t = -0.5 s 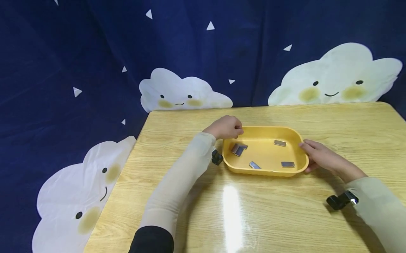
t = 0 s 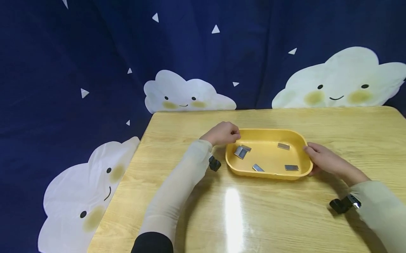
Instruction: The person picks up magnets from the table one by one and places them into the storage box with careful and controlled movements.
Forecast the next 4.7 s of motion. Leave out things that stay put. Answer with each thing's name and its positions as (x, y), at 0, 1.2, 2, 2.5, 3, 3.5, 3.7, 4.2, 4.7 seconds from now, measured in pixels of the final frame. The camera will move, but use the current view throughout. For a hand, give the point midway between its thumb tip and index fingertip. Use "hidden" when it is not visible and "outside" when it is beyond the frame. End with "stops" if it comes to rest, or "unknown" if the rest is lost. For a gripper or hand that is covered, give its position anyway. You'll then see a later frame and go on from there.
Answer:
yellow plastic storage box: (269, 153) (269, 153) (269, 153) (269, 153) (267, 150) (266, 146) (266, 145) (264, 139) (262, 133)
left hand: (241, 138) (221, 135) (216, 135) (214, 148) (215, 156) stops
right hand: (303, 150) (306, 148) (306, 148) (305, 148) (305, 147) (303, 143) (302, 142) (299, 136) (295, 129)

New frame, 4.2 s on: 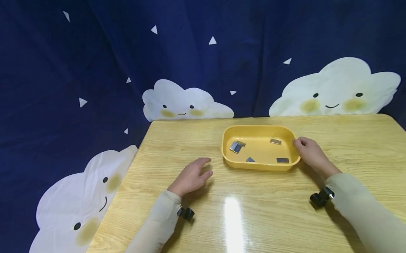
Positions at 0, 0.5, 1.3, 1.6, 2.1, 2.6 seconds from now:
yellow plastic storage box: (261, 148) (259, 141) (257, 133) (258, 130) (258, 128) (256, 126)
right hand: (296, 144) (292, 137) (291, 127) (290, 124) (290, 122) (289, 118)

